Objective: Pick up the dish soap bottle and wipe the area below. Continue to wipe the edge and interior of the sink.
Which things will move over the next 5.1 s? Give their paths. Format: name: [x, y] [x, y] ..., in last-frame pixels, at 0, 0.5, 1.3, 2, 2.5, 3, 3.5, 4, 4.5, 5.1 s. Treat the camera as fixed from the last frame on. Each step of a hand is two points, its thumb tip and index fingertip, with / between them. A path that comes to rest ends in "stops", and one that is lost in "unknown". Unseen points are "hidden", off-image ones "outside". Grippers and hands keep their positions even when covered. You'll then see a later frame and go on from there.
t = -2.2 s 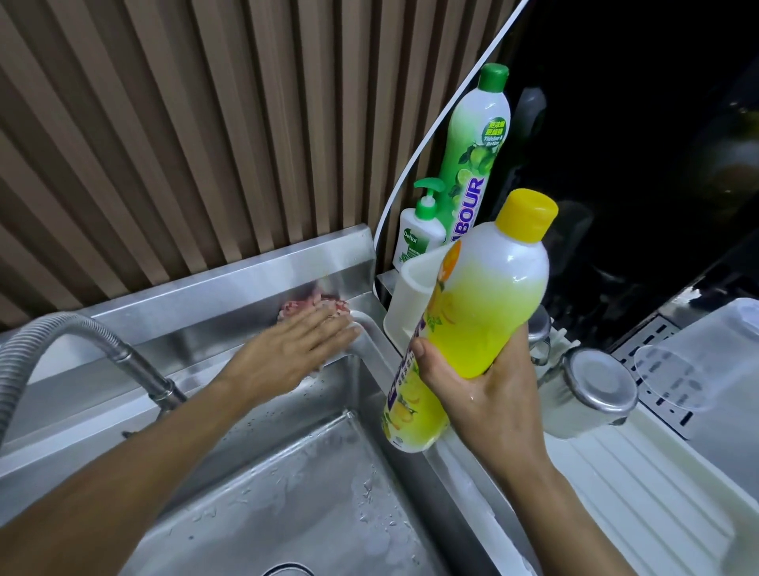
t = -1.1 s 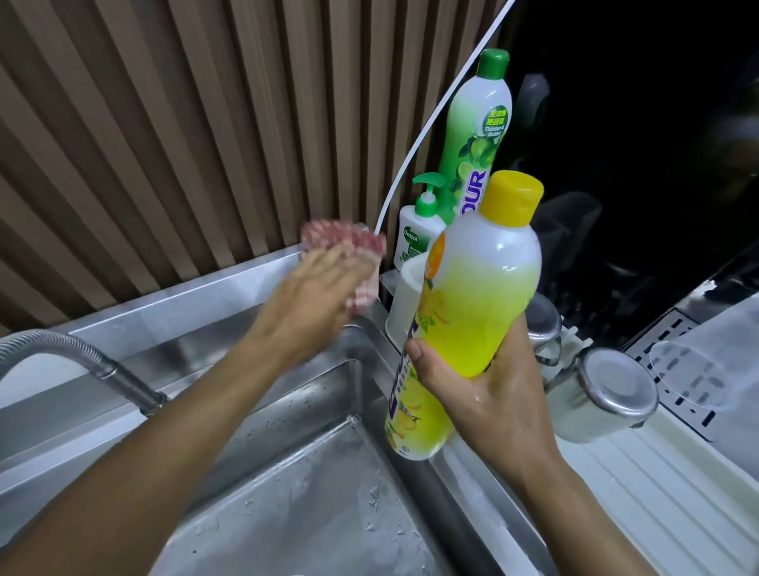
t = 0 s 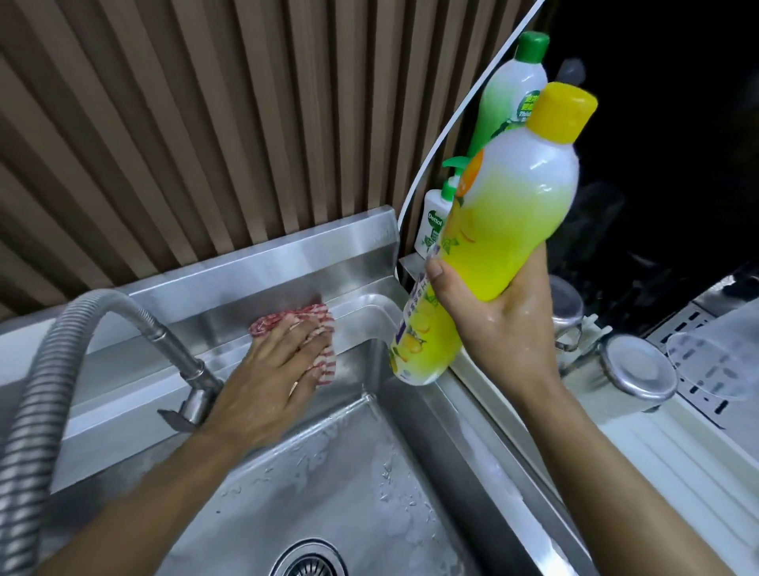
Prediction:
yellow dish soap bottle: [489, 238] [363, 214] [369, 220] [376, 310] stops
red and white checked rag: [296, 335] [269, 359] [276, 374] [423, 381] [415, 375] [412, 368] [441, 408] [470, 448] [485, 470] [542, 554]
left hand: [315, 369]/[324, 337] [287, 405]/[296, 355] [247, 422]/[297, 369] [456, 427]/[445, 360] [378, 393]/[390, 357] [327, 537]/[321, 482] [379, 554]/[360, 520] [401, 340]/[413, 354] [430, 366]/[387, 361] [480, 425]/[453, 371]
right hand: [436, 260]/[481, 229] [335, 231]/[380, 197] [336, 297]/[379, 244] [517, 485]/[487, 437] [410, 401]/[409, 359] [404, 399]/[410, 355] [444, 451]/[444, 399] [481, 498]/[478, 436] [488, 515]/[490, 451] outside/[548, 527]

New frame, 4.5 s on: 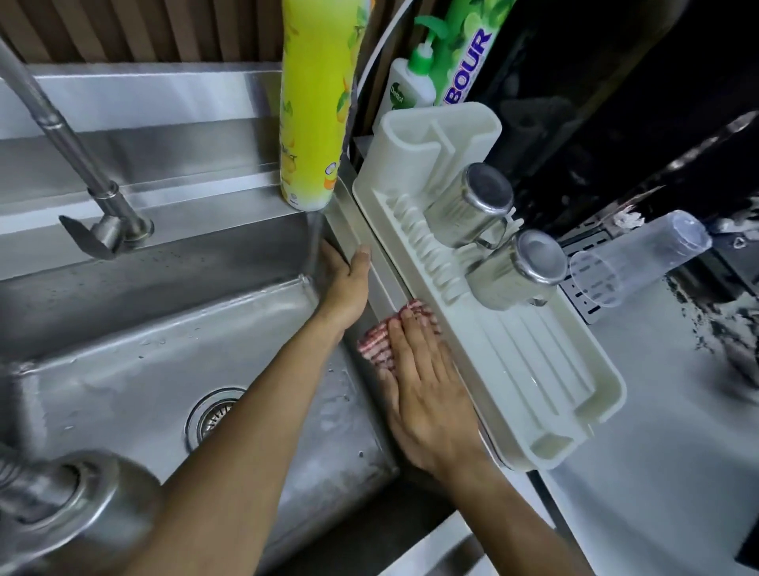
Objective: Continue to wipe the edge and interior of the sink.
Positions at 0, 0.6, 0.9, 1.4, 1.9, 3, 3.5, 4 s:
red and white checked rag: [395, 334] [425, 395] [439, 421] [482, 518] [455, 525] [484, 517] [422, 571] [439, 562]
left hand: [365, 245]/[325, 239] [399, 299]/[386, 252] [425, 348]/[395, 290] [426, 414]/[444, 359] [433, 429]/[439, 364] [437, 440]/[438, 385] outside outside
right hand: [390, 367]/[403, 319] [426, 435]/[435, 378] [431, 461]/[445, 400] [478, 560]/[484, 482] [449, 572]/[456, 498] [484, 559]/[482, 491] outside/[421, 541] outside/[435, 538]

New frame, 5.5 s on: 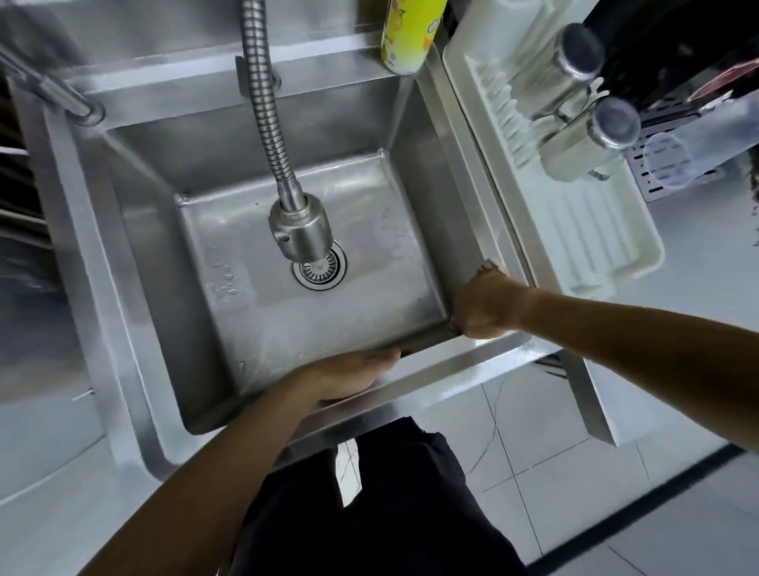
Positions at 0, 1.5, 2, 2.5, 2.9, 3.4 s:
red and white checked rag: [486, 271] [181, 405] [170, 345] [175, 318] [143, 244] [141, 205]
left hand: [398, 352]/[394, 350] [165, 342]/[157, 340] [165, 307]/[162, 298] [137, 266]/[149, 222] [109, 220]/[99, 179] [102, 212]/[91, 170]
right hand: [459, 312]/[475, 318] [181, 380]/[168, 399] [169, 354]/[164, 354] [179, 313]/[169, 311] [147, 247]/[133, 245] [147, 213]/[136, 205]

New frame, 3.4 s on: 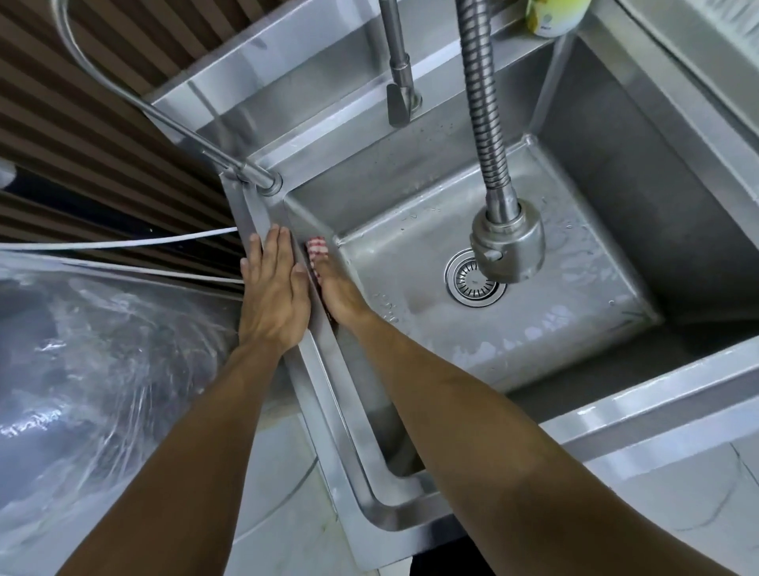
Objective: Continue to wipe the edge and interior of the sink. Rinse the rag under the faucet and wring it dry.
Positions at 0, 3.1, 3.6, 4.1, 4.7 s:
red and white checked rag: [317, 252] hidden [462, 171] [478, 205] [486, 294]
metal faucet lever handle: [398, 106] [398, 106] [384, 95] [382, 116] [382, 116]
left hand: [293, 264]/[280, 230] [380, 149]/[355, 122] [383, 86]/[398, 134] [414, 170]/[432, 183] [480, 263]/[475, 259]

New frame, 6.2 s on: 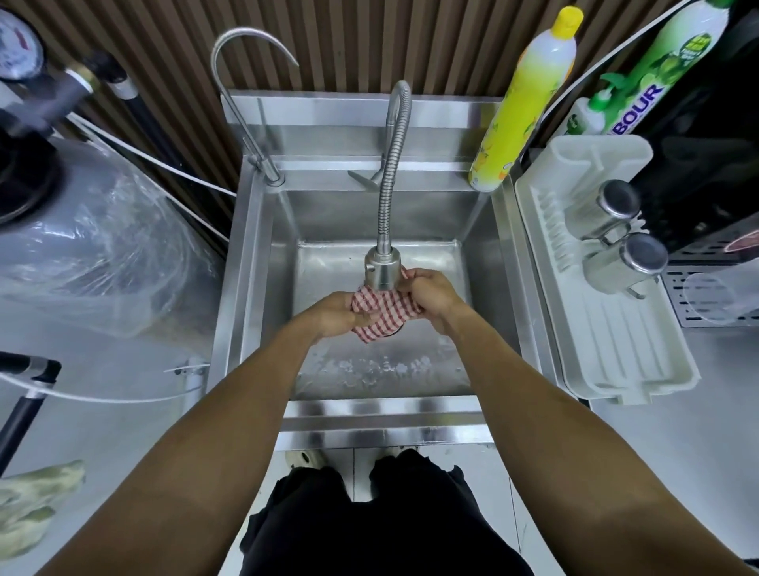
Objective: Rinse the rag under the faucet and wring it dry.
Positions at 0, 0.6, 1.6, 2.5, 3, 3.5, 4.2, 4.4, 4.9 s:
red and white checked rag: [383, 310] [383, 299] [368, 312] [366, 315] [365, 308] [371, 298] [386, 329] [390, 314] [393, 318]
left hand: [383, 316]/[379, 311] [379, 322]/[388, 300] [390, 318]/[386, 309] [385, 328]/[376, 321] [390, 307]/[386, 306] [379, 176]/[383, 177] [389, 275]/[422, 319] [406, 297]/[403, 330] [381, 308]/[376, 301]
right hand: [399, 285]/[392, 284] [379, 319]/[390, 298] [392, 306]/[396, 278] [401, 322]/[396, 284] [392, 297]/[396, 290] [364, 308]/[368, 294] [418, 311]/[400, 301] [408, 305]/[407, 286] [395, 343]/[399, 329]

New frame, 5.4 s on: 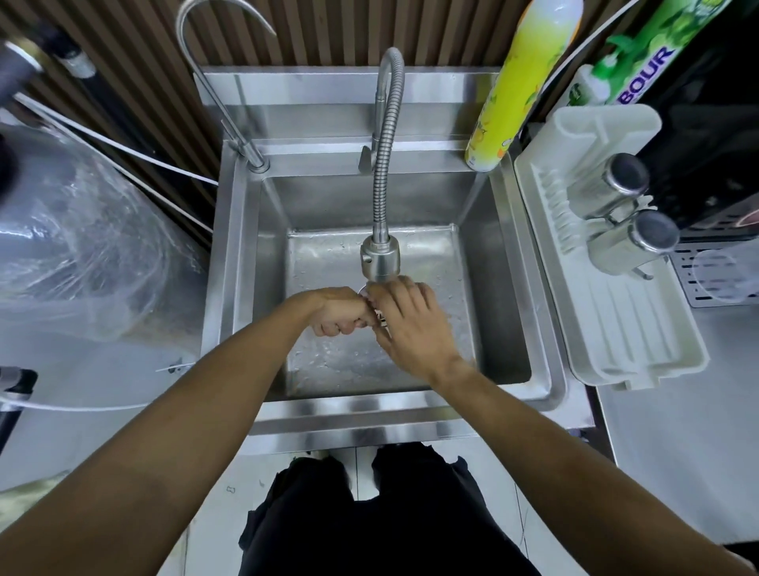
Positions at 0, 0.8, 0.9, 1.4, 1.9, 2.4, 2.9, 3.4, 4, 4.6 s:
red and white checked rag: [374, 312] [385, 308] [386, 306] [388, 331] [389, 338] [388, 312] [387, 326] [389, 319] [378, 303] [362, 310]
left hand: [370, 329]/[357, 320] [376, 301]/[375, 297] [376, 299]/[374, 295] [366, 313]/[367, 309] [373, 319]/[369, 320] [388, 326]/[394, 324] [401, 360]/[383, 344] [376, 314]/[376, 311] [381, 332]/[374, 306] [353, 293]/[355, 296]
right hand: [382, 323]/[381, 285] [389, 318]/[393, 322] [394, 326]/[397, 325] [391, 355]/[402, 333] [387, 368]/[402, 351] [391, 332]/[393, 291] [399, 328]/[398, 314] [405, 346]/[403, 342] [382, 324]/[387, 295] [381, 309]/[386, 297]

